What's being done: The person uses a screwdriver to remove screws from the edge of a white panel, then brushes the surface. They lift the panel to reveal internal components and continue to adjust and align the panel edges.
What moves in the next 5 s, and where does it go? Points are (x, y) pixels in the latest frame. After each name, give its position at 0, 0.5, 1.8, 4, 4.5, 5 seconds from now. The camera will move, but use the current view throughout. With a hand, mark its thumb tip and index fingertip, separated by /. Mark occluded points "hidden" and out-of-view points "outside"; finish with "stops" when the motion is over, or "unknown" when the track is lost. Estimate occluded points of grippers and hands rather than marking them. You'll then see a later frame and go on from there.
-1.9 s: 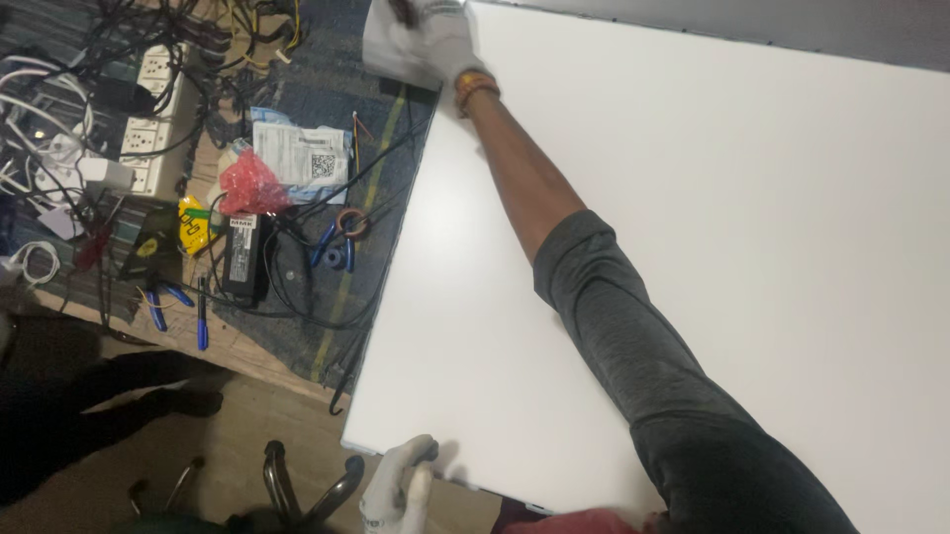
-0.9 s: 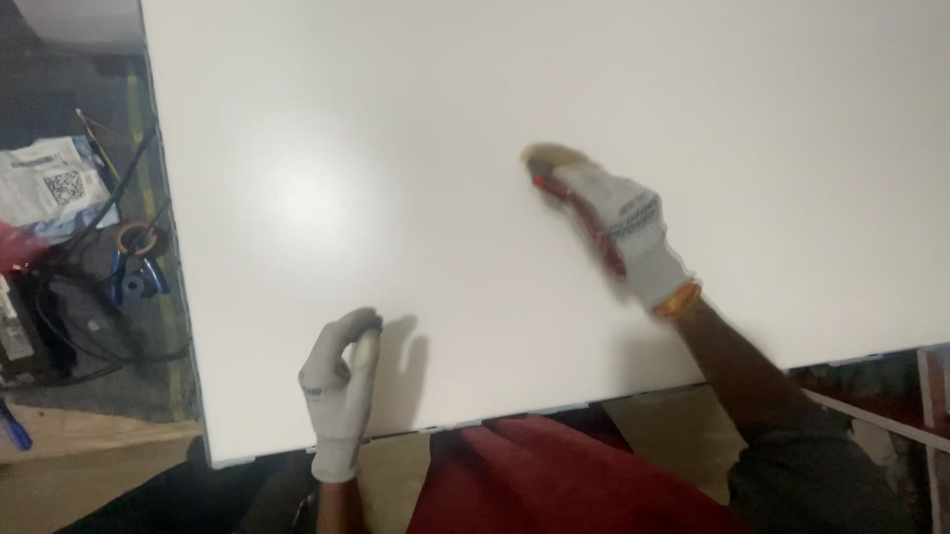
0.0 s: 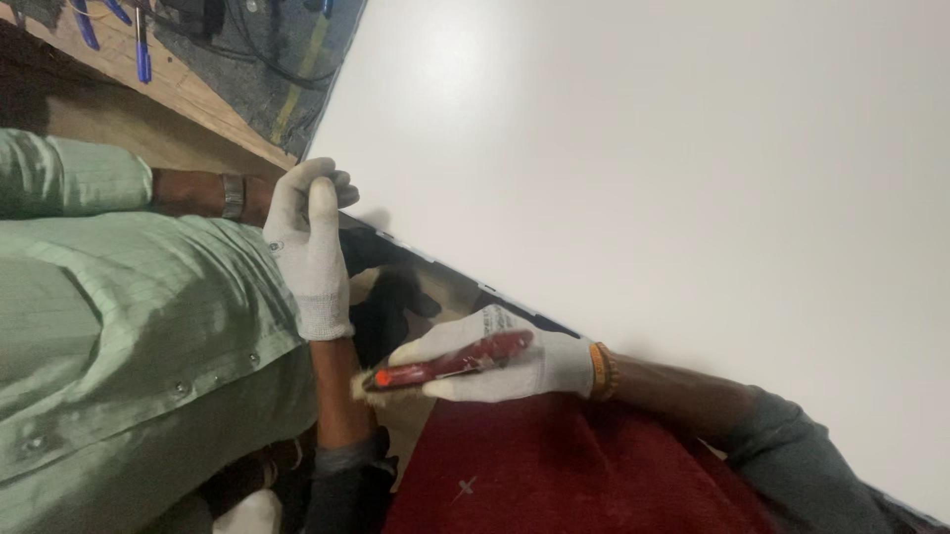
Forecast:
paintbrush with dark red handle: (433, 368) (637, 187) outside stops
left hand: (327, 187)/(331, 167) (558, 231)/(557, 193) outside unknown
right hand: (445, 347)/(422, 314) (626, 180)/(615, 154) (757, 103)/(761, 77) outside outside unknown

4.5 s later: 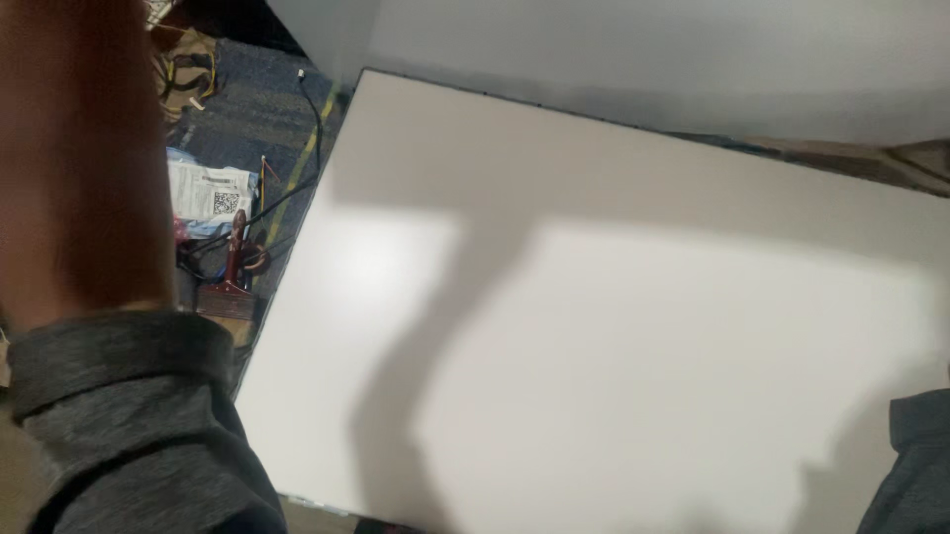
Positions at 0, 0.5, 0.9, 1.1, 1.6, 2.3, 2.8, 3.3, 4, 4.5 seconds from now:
large translucent white diffuser sheet: (638, 59) (593, 240) (643, 283) (629, 282) (628, 332) (623, 346) (661, 370) (653, 411) (579, 444) (510, 502)
left hand: (358, 28)/(366, 20) (344, 255)/(339, 230) (364, 375)/(384, 352) (362, 378)/(382, 357) (347, 397)/(363, 385) (343, 435)/(363, 416) (425, 487)/(453, 462) (437, 519)/(452, 494) outside/(457, 502) outside/(404, 524)

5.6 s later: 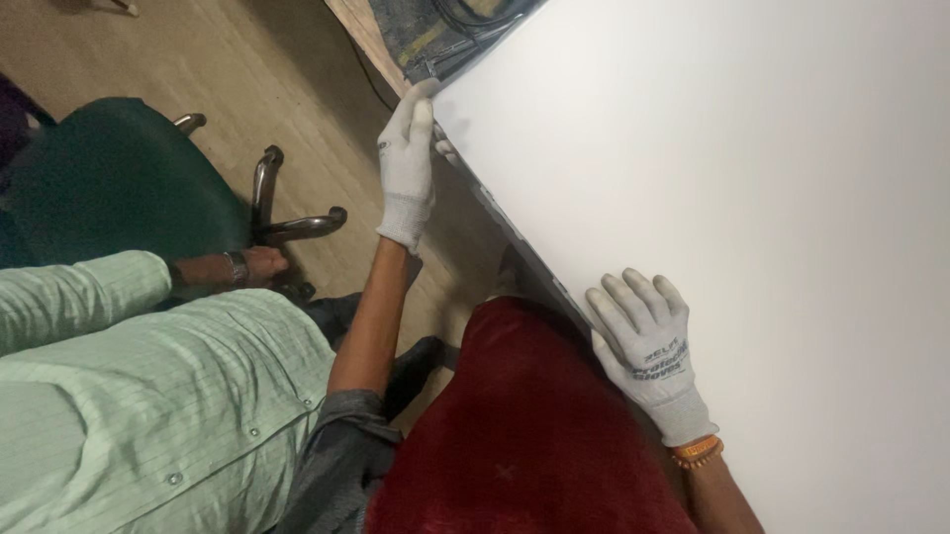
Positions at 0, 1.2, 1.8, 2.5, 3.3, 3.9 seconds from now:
large translucent white diffuser sheet: (757, 208) (742, 190) (736, 213) (747, 213) (754, 286) (795, 375)
left hand: (423, 107)/(429, 81) (448, 98)/(448, 75) (455, 108)/(455, 83) (494, 190)/(500, 200) (567, 268)/(559, 271) (576, 269)/(573, 279)
right hand: (598, 331)/(593, 292) (589, 326)/(581, 289) (588, 322)/(580, 289) (587, 327)/(582, 290) (667, 355)/(664, 325) outside/(775, 520)

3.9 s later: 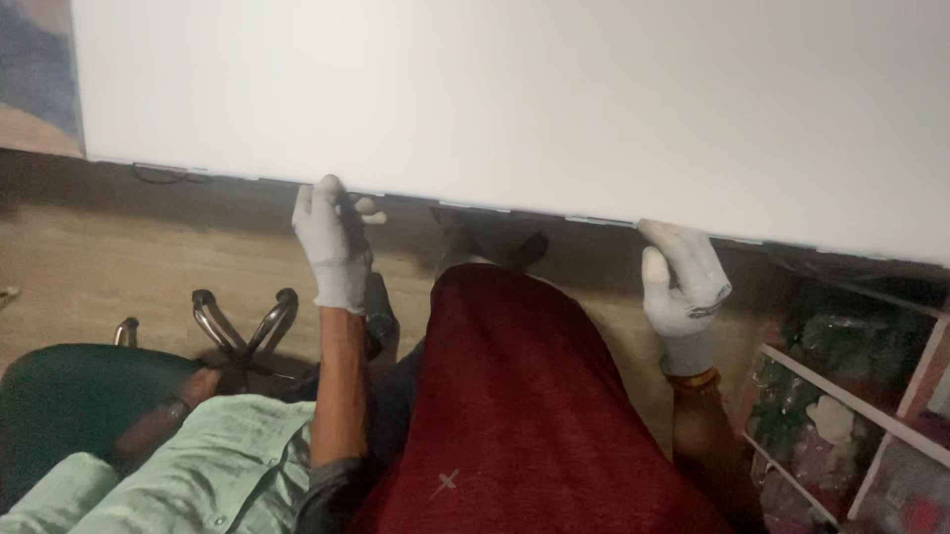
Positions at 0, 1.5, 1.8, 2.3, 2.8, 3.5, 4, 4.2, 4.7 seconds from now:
large translucent white diffuser sheet: (549, 89) (577, 90) (577, 92) (601, 80) (605, 75) (588, 95) (571, 92) (588, 71) (784, 38)
left hand: (326, 177)/(335, 186) (559, 211)/(563, 228) (561, 213)/(564, 230) (570, 210)/(569, 239) (568, 221)/(565, 251) (546, 221)/(558, 184) (541, 218)/(566, 166) (534, 212)/(558, 162) (709, 238)/(735, 188)
right hand: (653, 245)/(645, 223) (603, 214)/(596, 214) (609, 217)/(594, 221) (761, 258)/(693, 238) (788, 263)/(737, 245) (605, 222)/(613, 189) (678, 156)/(704, 108) (689, 152)/(715, 111) (932, 241)/outside

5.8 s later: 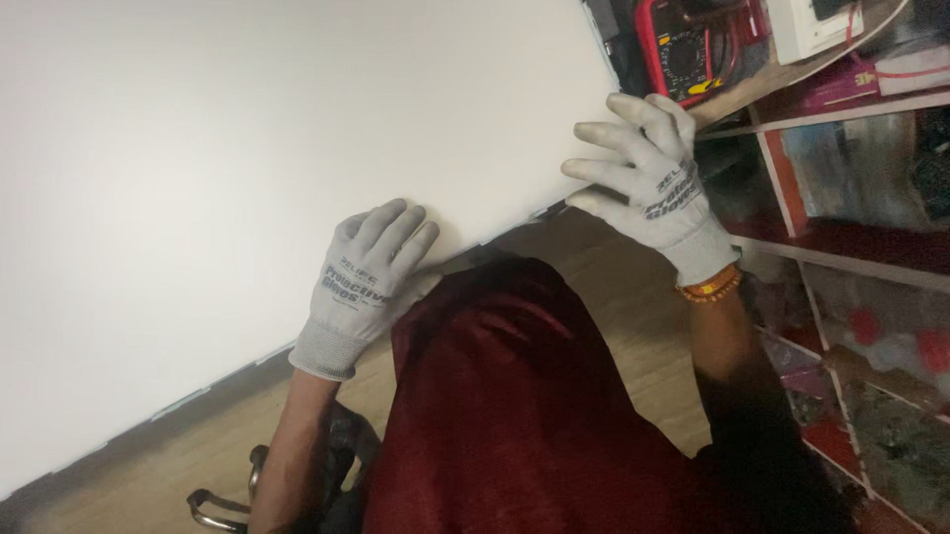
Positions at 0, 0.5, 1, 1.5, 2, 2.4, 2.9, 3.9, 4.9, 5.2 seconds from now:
large translucent white diffuser sheet: (252, 148) (262, 148) (279, 152) (231, 144) (257, 161) (263, 167) (274, 161) (300, 131) (85, 186) outside
left hand: (437, 281)/(430, 223) (487, 246)/(484, 199) (493, 229)/(499, 192) (486, 246)/(501, 210) (488, 237)/(494, 207) (488, 242)/(493, 210) (482, 249)/(494, 214) (492, 243)/(495, 210) (197, 346)/(161, 340) (36, 433)/outside
right hand: (572, 205)/(571, 168) (579, 201)/(582, 159) (582, 186)/(637, 95) (620, 65)/(611, 69) (589, 60)/(607, 83) (594, 64)/(608, 86) (614, 116)/(628, 80) (635, 151)/(624, 148) (626, 115)/(622, 109) (530, 75)/(549, 44)

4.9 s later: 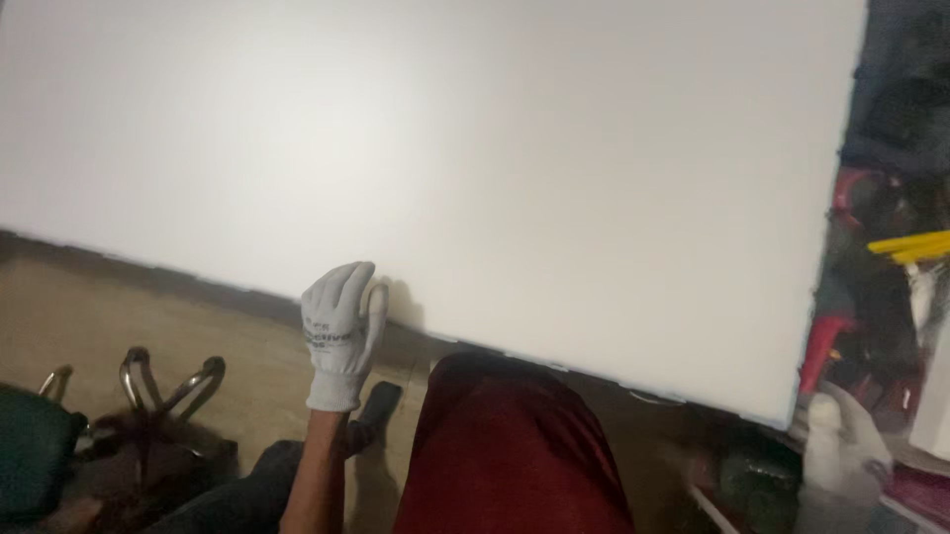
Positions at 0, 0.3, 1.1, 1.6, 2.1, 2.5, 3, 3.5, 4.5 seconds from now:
large translucent white diffuser sheet: (430, 148) (366, 117) (194, 66) (116, 87) (115, 108) (125, 115) (139, 108) (176, 68) (210, 54)
left hand: (379, 285)/(365, 263) (237, 250)/(213, 230) outside outside outside outside outside outside outside
right hand: (782, 384)/(772, 374) (739, 305)/(759, 294) (377, 219)/(406, 199) (188, 188)/(180, 173) (76, 202)/(76, 179) (86, 216)/(83, 192) (88, 218)/(86, 193) (85, 215)/(84, 189) (88, 219)/(94, 183)

